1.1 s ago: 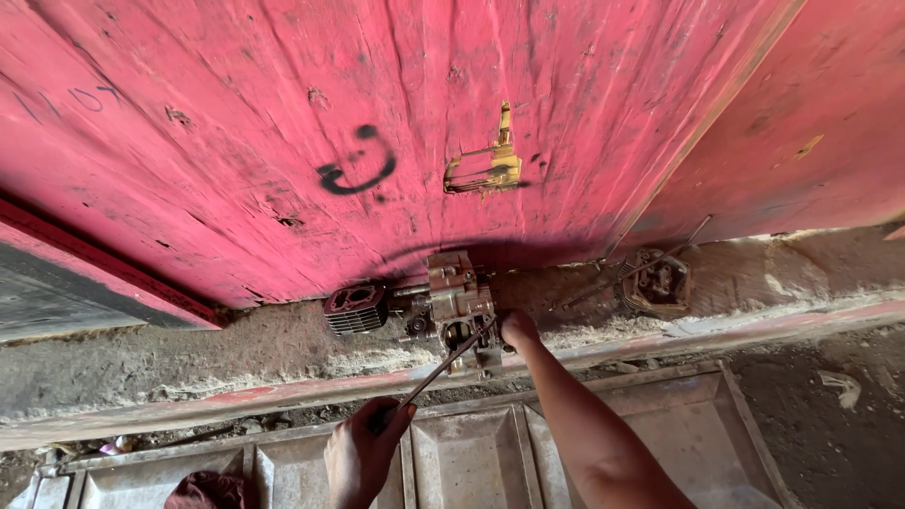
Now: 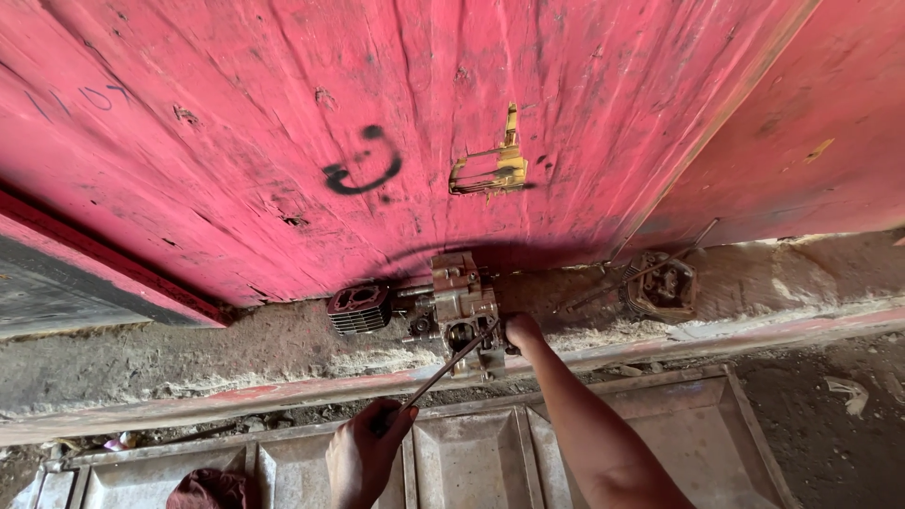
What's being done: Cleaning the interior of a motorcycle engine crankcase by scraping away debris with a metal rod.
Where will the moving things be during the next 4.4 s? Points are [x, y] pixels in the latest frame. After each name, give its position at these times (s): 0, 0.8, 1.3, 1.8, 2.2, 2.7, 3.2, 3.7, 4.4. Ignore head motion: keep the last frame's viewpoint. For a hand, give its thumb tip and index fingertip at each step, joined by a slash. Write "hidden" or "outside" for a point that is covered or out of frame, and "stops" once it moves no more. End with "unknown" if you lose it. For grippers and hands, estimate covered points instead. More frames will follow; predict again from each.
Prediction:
right hand: [514, 329]/[504, 333] [505, 322]/[493, 312] stops

